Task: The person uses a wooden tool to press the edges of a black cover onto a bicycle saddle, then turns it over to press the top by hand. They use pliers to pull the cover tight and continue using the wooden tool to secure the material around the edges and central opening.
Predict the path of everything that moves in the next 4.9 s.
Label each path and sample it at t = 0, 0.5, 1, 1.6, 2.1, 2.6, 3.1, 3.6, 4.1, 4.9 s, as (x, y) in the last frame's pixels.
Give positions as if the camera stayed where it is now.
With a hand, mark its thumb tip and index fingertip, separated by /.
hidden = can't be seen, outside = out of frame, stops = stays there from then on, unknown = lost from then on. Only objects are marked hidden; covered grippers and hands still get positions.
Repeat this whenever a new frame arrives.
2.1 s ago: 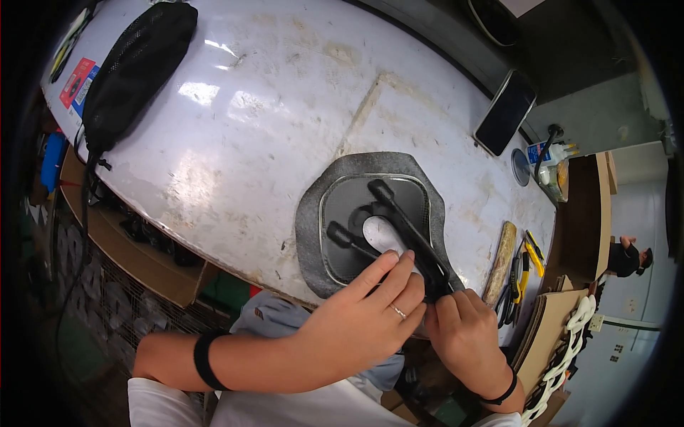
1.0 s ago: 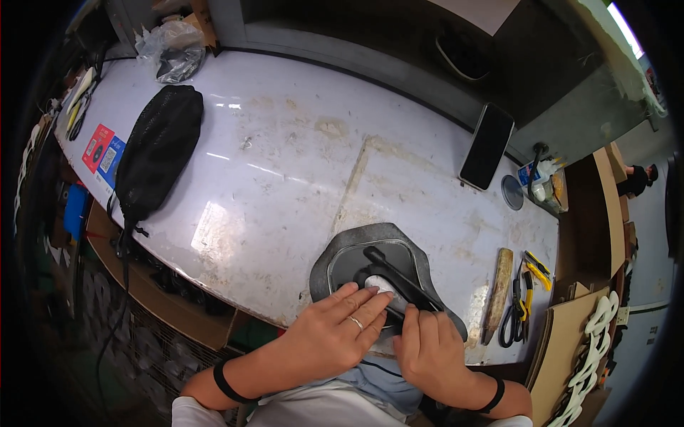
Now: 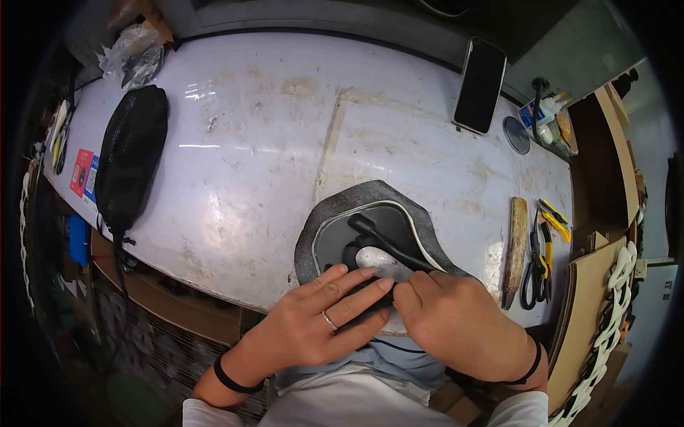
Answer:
black bicycle saddle with cover: (378, 259) (388, 256) (376, 256) (387, 254) (397, 255) (405, 248) (404, 254) (413, 259) stops
left hand: (369, 319)/(382, 315) (365, 320)/(391, 300) (360, 319)/(385, 297) (357, 315)/(381, 292) (385, 303)/(398, 296) (391, 324)/(391, 266) (371, 282)/(373, 252) (385, 294)/(389, 267) (387, 297)/(388, 275) (383, 313)/(401, 303)
right hand: (416, 313)/(417, 303) (391, 358)/(395, 352) (362, 334)/(365, 313) (376, 361)/(380, 346) (449, 353)/(462, 339) (423, 300)/(419, 277) (430, 284)/(445, 285) (421, 294)/(448, 294) (421, 294)/(439, 297) (425, 304)/(437, 301)

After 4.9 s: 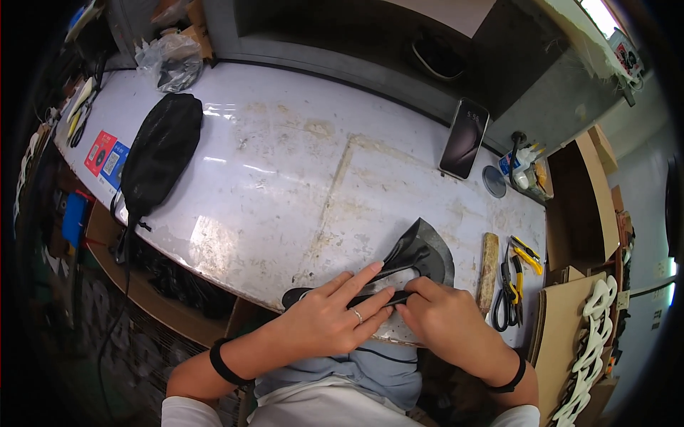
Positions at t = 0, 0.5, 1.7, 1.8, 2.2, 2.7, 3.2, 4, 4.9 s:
yellow and black pliers: (514, 286) (514, 286) (514, 286) (514, 286) (514, 286) (514, 286) (514, 286) (419, 282) (422, 285)
left hand: (369, 318)/(385, 310) (380, 337)/(388, 314) (349, 320)/(342, 307) (333, 315)/(326, 303) (336, 315)/(332, 298) (321, 326)/(336, 317) (326, 324)/(343, 316) (347, 335)/(363, 326) (352, 341)/(363, 321)
right hand: (406, 313)/(416, 311) (406, 315)/(416, 311) (410, 320)/(417, 311) (391, 333)/(392, 327) (376, 337)/(367, 322) (373, 340)/(366, 319) (513, 282)/(532, 273) (483, 245)/(449, 214) (491, 262)/(466, 257)

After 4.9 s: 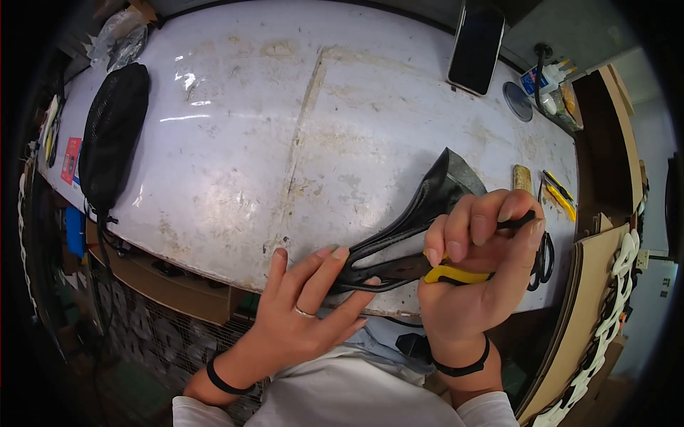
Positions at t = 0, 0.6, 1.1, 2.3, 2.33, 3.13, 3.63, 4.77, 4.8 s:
black bicycle saddle with cover: (411, 237) (411, 236) (404, 236) (420, 233) (420, 234) (395, 279) (390, 298) stops
yellow and black pliers: (440, 267) (470, 251) (472, 347) (553, 259) stops
wooden pressing tool: (523, 187) (523, 187) (523, 187) (523, 187) (523, 187) (529, 222) (579, 278) (519, 301) (524, 304)
left hand: (353, 315)/(365, 292) (358, 316)/(362, 292) (356, 317)/(348, 287) (380, 285)/(385, 203) (379, 285)/(385, 203) (386, 315)/(414, 279) (398, 334)/(405, 297) (391, 339)/(395, 302) (390, 338)/(394, 301)
right hand: (543, 222)/(504, 209) (555, 205)/(525, 162) (426, 349)/(444, 333) (487, 290)/(512, 269) (485, 289)/(510, 269) (504, 228)/(529, 204) (596, 285)/(597, 246) (550, 289)/(526, 293) (552, 292)/(527, 296)

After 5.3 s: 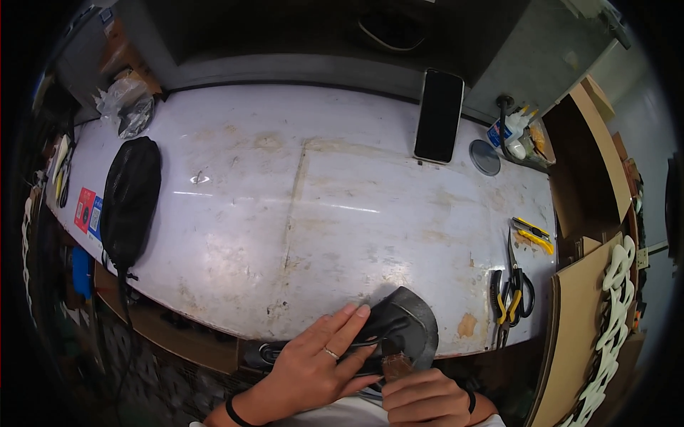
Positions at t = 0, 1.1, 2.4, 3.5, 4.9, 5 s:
black bicycle saddle with cover: (369, 342) (368, 339) (380, 342) (390, 346) (393, 339) (395, 338)
wooden pressing tool: (401, 379) (397, 376) (396, 409) (330, 394) (362, 389) (353, 387)
left hand: (374, 376)/(368, 346) (369, 376)/(369, 349) (327, 369)/(322, 325) (335, 363)/(338, 342) (341, 375)/(321, 311) (340, 374)/(322, 310)
right hand: outside outside/(384, 425) outside outside outside outside

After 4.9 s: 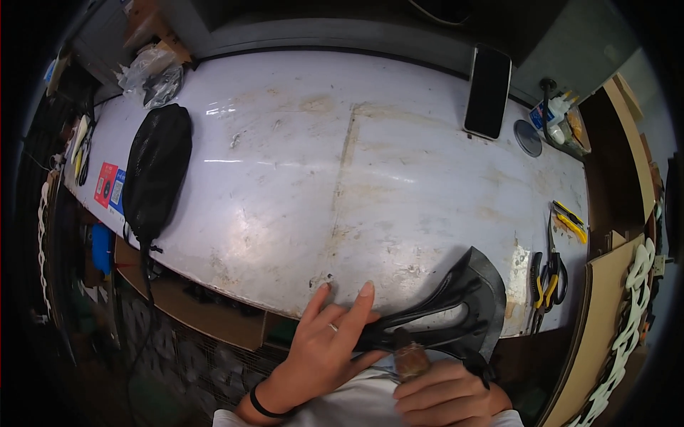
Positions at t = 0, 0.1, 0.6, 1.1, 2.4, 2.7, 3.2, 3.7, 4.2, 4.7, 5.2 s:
black bicycle saddle with cover: (440, 316) (443, 316) (446, 317) (447, 314) (447, 319) (450, 304) (426, 300) (405, 300) (412, 291) (411, 299) (407, 308)
wooden pressing tool: (415, 368) (405, 367) (405, 357) (426, 351) (538, 343) (538, 263) stops
left hand: (381, 354)/(371, 283) (379, 353)/(372, 283) (377, 353)/(372, 288) (378, 355)/(374, 291) (392, 355)/(411, 293) (409, 349)/(409, 267) (418, 364)/(398, 314) (412, 334)/(390, 334) (430, 327)/(406, 324) (431, 366)/(418, 330) (414, 354)/(400, 345)
right hand: outside outside/(399, 426) outside/(398, 418) outside/(419, 410) (518, 327)/(536, 314) (519, 311)/(558, 283) (412, 349)/(458, 282) (404, 349)/(435, 289) (418, 354)/(428, 268) (406, 349)/(436, 278) (401, 380)/(439, 296)

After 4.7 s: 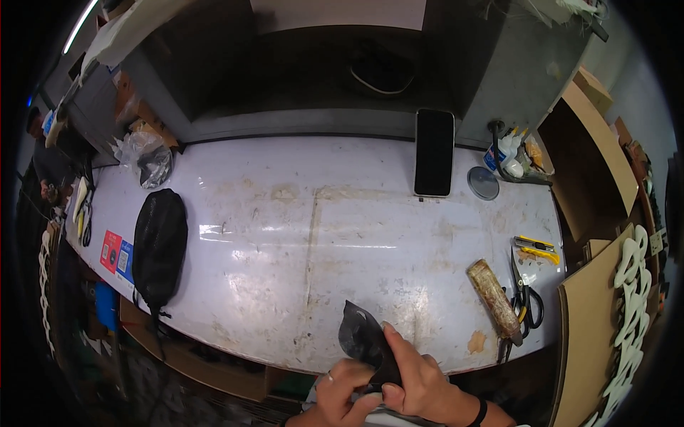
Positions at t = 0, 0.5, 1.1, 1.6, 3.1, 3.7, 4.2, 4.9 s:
black bicycle saddle with cover: (371, 347) (370, 354) (359, 349) (358, 350) (359, 383) (371, 393) (394, 385) (401, 370)
left hand: (391, 397)/(379, 370) (382, 390)/(371, 384) (378, 384)/(373, 380) (364, 377)/(364, 388) (343, 395)/(356, 396) (351, 396)/(364, 404) outside/(383, 408) outside/(389, 414)
right hand: (373, 386)/(393, 328) (369, 409)/(395, 342) (368, 398)/(384, 326) (357, 389)/(374, 317) (349, 402)/(363, 353) (320, 420)/(339, 365) (364, 420)/(389, 363) (382, 424)/(411, 354)

